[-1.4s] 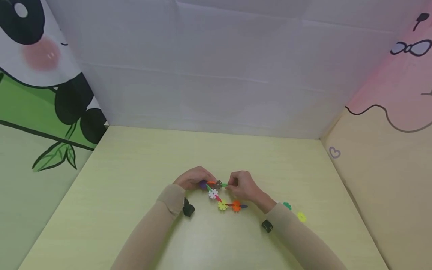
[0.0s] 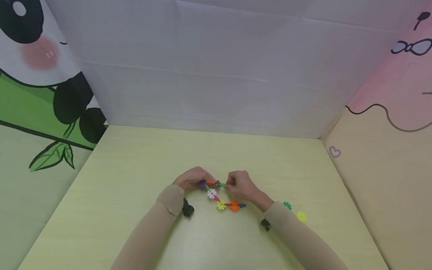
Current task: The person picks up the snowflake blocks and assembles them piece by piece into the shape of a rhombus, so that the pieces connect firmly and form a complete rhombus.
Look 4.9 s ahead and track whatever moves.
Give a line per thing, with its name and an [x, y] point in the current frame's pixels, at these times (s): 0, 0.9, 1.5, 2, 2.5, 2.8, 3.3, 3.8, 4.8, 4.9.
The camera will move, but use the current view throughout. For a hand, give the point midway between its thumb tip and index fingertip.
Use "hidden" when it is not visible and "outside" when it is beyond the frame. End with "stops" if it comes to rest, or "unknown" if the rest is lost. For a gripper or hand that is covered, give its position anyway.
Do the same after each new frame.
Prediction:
pink snowflake block: hidden hidden hidden [262, 204] [262, 204] [262, 204] [261, 202] [258, 187] [231, 177] [231, 177]
right hand: [220, 187] [220, 187] [219, 185] [218, 182] [242, 182] [254, 195] [255, 202] [251, 184] [226, 175] [226, 176]

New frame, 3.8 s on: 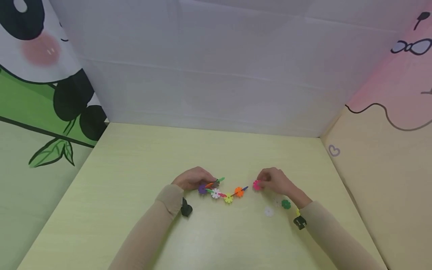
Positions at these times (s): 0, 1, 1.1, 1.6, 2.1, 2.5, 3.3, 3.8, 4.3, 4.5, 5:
pink snowflake block: [257, 185] [231, 176] [231, 175] [231, 177] [230, 177] stops
right hand: [251, 183] [225, 174] [225, 174] [224, 174] [223, 173] [223, 175] stops

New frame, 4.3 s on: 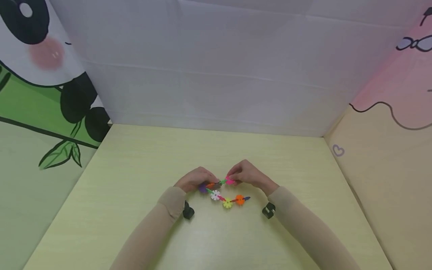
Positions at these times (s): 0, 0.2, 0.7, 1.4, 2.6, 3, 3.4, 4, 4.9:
translucent white snowflake block: hidden hidden hidden hidden [270, 212] [270, 211] [270, 202] [263, 193] [234, 178]
right hand: [223, 178] [223, 177] [222, 177] [220, 176] [262, 209] [263, 210] [263, 203] [258, 190] [230, 179]

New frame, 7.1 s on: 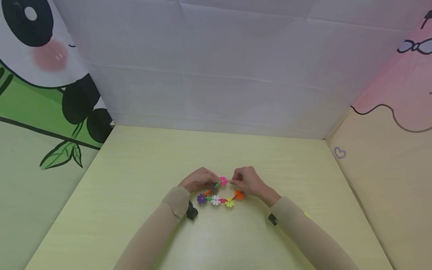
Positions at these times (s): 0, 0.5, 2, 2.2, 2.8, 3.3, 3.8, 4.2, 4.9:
yellow snowflake block: [308, 215] [308, 215] [308, 215] [308, 215] [307, 217] [306, 218] [304, 213] [292, 196] [258, 176]
right hand: [225, 183] [225, 182] [258, 184] [267, 192] [287, 208] [298, 217] [298, 212] [287, 195] [253, 173]

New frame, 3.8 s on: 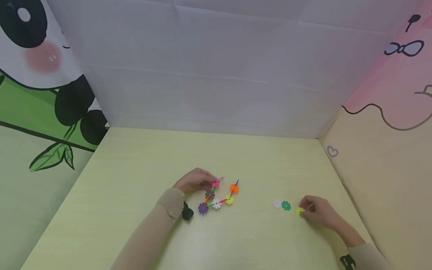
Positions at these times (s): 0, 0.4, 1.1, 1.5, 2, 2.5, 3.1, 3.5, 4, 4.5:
yellow snowflake block: [300, 211] [288, 194] [254, 175] [237, 173] [229, 175] [228, 177] stops
right hand: [294, 210] [282, 193] [249, 173] [232, 170] [223, 173] [222, 174] stops

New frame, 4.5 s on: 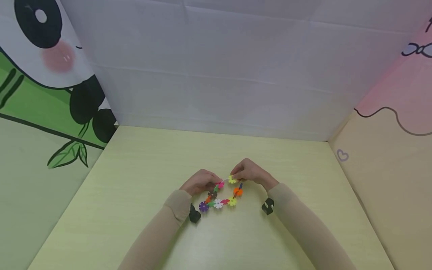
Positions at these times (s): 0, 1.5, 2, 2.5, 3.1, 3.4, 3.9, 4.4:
right hand: [226, 176] [225, 176] [222, 174] [235, 172] [268, 186] [281, 202] [288, 209] [289, 202]

